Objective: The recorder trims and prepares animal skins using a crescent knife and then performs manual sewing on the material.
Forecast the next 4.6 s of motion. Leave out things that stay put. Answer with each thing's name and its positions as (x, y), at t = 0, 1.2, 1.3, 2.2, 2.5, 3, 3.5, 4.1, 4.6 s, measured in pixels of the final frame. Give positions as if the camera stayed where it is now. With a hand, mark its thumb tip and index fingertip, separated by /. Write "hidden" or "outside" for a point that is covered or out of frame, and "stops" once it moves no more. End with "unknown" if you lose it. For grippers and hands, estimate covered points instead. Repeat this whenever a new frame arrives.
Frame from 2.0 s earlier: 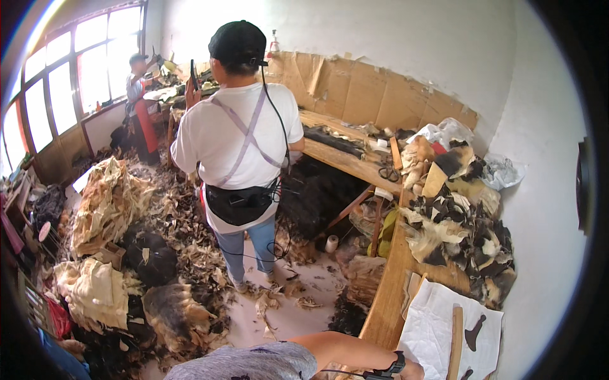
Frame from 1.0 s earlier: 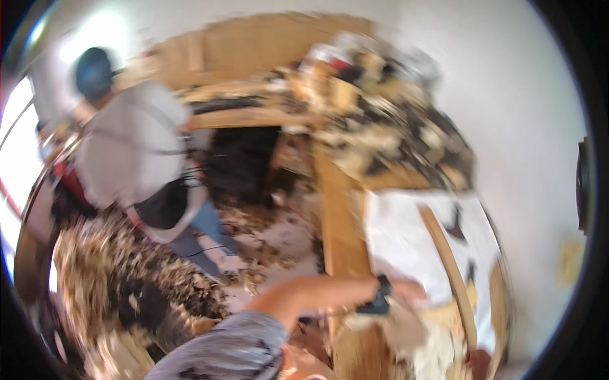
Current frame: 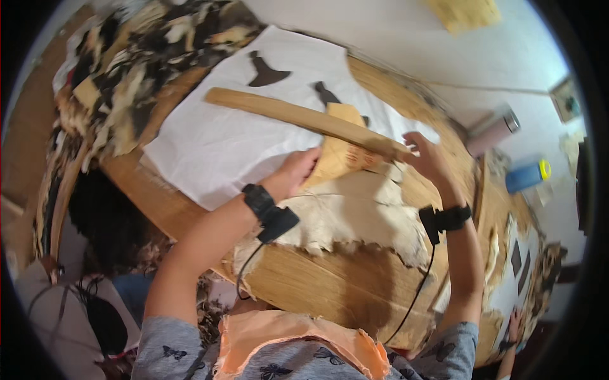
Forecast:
long wooden slat: (309, 118) (309, 112) (308, 112) (345, 114) (319, 128) (313, 124) stops
white vest pattern sheet: (262, 119) (274, 120) (273, 120) (290, 136) stops
left hand: (323, 148)/(333, 159) (333, 146)/(331, 163) (331, 145)/(329, 163) (346, 213)/(354, 201) (344, 219)/(354, 206) (349, 224)/(355, 207) (385, 229)/(387, 221) (401, 216)/(397, 211) (386, 215)/(387, 211)
right hand: (401, 154)/(406, 140) (413, 163)/(411, 139) (412, 163)/(409, 140) (427, 162)/(438, 130) (398, 183)/(407, 157) (412, 251)/(410, 256) (402, 258)/(398, 247) (398, 238)/(397, 221) (386, 238)/(387, 218)

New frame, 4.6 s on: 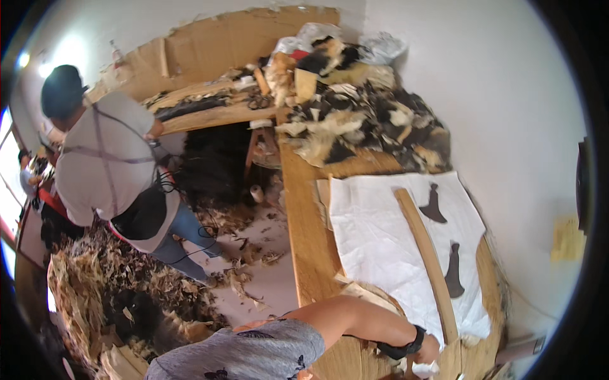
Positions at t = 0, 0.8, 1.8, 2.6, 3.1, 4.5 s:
left hand: (414, 360)/(416, 358) (425, 364)/(429, 359) unknown
right hand: (405, 372)/(419, 360) outside/(403, 378) outside outside outside outside

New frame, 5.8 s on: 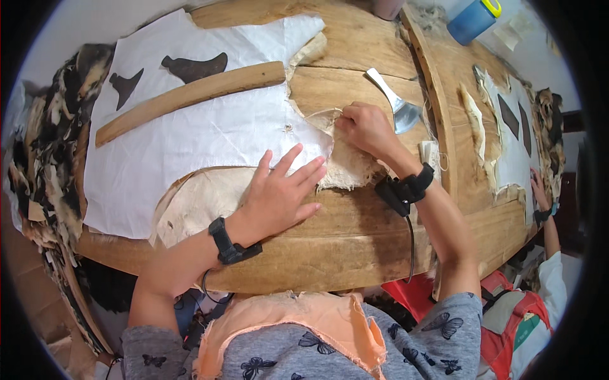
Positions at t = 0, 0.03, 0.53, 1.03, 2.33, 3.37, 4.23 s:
left hand: (314, 209)/(322, 170) (314, 208)/(323, 170) (336, 194)/(337, 162) (332, 172)/(335, 150) (334, 161)/(334, 142) (332, 164)/(333, 146) unknown
right hand: (340, 120)/(345, 121) (341, 119)/(347, 120) (359, 114)/(365, 114) (351, 99)/(348, 83) (375, 92)/(374, 81) (397, 92)/(398, 86) (324, 82)/(326, 80)

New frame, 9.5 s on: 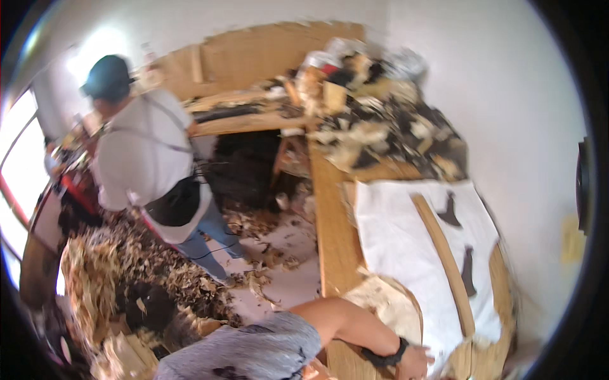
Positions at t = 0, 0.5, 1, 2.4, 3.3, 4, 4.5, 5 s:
silver crescent knife: hidden outside outside outside (442, 362) (447, 359) (444, 360) (432, 366)
left hand: outside (398, 372)/(417, 371) (408, 370)/(427, 370) outside (434, 376)/(426, 374) (443, 369)/(433, 372) (438, 371)/(428, 373) outside/(423, 374)

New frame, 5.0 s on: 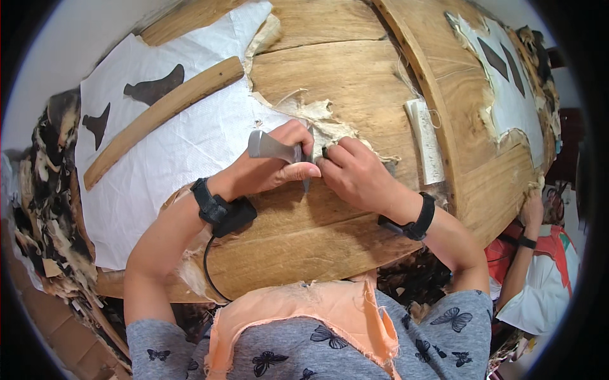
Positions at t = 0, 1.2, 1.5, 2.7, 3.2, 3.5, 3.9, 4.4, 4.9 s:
silver crescent knife: (284, 152) (280, 155) (282, 161) (286, 103) (288, 105) (247, 145) (266, 143) (270, 142) (262, 138)
ragged cream hide scrap: (333, 130) (329, 128) (323, 121) (350, 115) (385, 31) (349, 75) (347, 57) stops
left hand: (319, 174)/(303, 154) (318, 181)/(302, 156) (318, 189)/(302, 160) (322, 114)/(311, 113) (324, 108)/(313, 113) (269, 134)/(269, 140) (304, 138)/(280, 128) (306, 137)/(281, 127) (294, 127)/(272, 123)
right hand: (331, 175)/(333, 171) (328, 167)/(332, 161) (331, 155)/(328, 152) (363, 117)/(353, 103) (422, 39)/(409, 26) (354, 71)/(347, 69) (288, 97)/(283, 97) (287, 106)/(282, 103) (288, 110)/(282, 107)

